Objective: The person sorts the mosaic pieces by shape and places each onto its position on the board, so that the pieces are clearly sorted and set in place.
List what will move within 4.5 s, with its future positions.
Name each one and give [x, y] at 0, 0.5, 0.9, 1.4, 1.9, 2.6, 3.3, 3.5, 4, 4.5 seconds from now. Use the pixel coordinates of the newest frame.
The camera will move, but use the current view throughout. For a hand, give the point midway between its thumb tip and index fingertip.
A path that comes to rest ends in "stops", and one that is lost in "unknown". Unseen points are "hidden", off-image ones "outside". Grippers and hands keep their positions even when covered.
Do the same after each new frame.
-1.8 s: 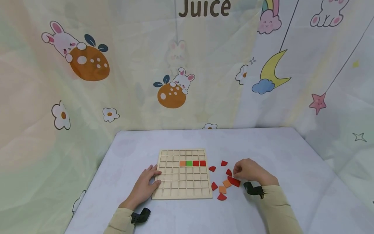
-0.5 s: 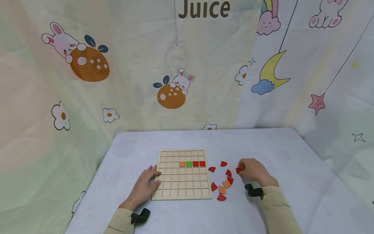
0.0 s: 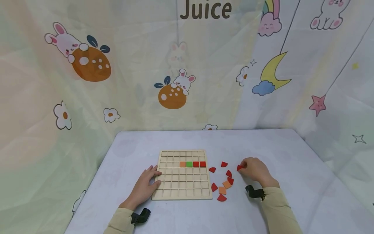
red square tile: [240, 168] [230, 165] [223, 165] [213, 162] [200, 161] [188, 163] [178, 163] stops
right hand: [243, 171] [231, 168] [224, 167] [213, 165] [201, 164] [188, 164] [178, 164] stops

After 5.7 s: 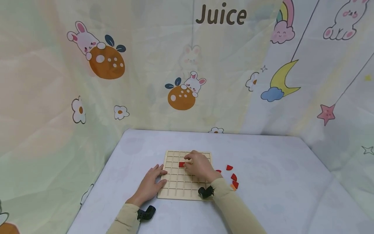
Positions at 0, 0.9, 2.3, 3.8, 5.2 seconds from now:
orange square tile: [232, 187] [232, 187] [232, 187] [227, 175] [200, 167]
right hand: [185, 163] [211, 168] [237, 186] [227, 178] [201, 168]

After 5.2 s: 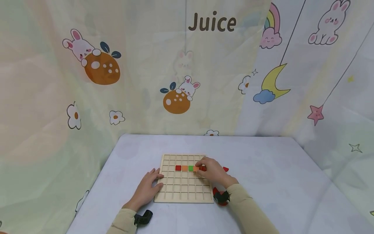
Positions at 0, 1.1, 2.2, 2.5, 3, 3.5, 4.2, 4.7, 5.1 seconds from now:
orange square tile: [196, 169] [179, 169] [172, 167] stops
right hand: [197, 170] [179, 169] [172, 168] [172, 168] [171, 168] [172, 168] [173, 168] [177, 169] [184, 171]

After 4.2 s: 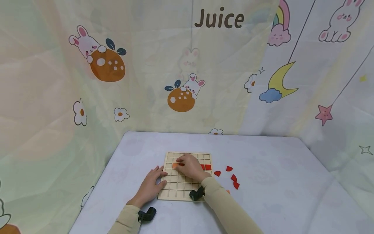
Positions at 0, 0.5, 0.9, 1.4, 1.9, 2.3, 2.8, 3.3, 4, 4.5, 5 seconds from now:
orange square tile: [228, 192] [228, 192] [228, 192] [228, 192] [228, 192] [228, 192] [228, 192] [228, 192] [227, 192] [228, 186] [227, 184]
right hand: [177, 166] [181, 167] [188, 169] [197, 171] [206, 173] [212, 176] [217, 179] [226, 188] [228, 195] [229, 188] [228, 186]

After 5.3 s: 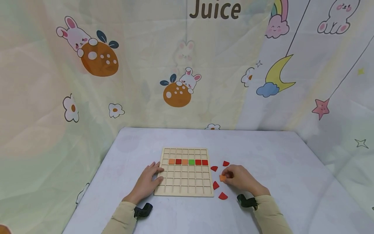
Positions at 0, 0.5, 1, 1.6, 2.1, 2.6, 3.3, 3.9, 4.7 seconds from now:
orange square tile: [223, 178] [221, 174] [217, 172] [210, 168] [199, 163] [193, 158] [189, 159] [182, 160] [173, 161]
right hand: [225, 181] [222, 176] [217, 175] [210, 170] [201, 165] [194, 160] [188, 159] [182, 161] [173, 161]

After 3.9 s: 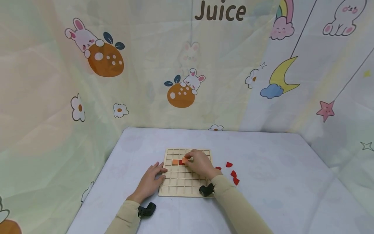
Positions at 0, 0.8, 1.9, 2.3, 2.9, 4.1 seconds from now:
orange square tile: [185, 161] [177, 161] [169, 162] stops
right hand: [185, 161] [177, 162] [170, 162] [169, 162] [169, 162] [180, 162]

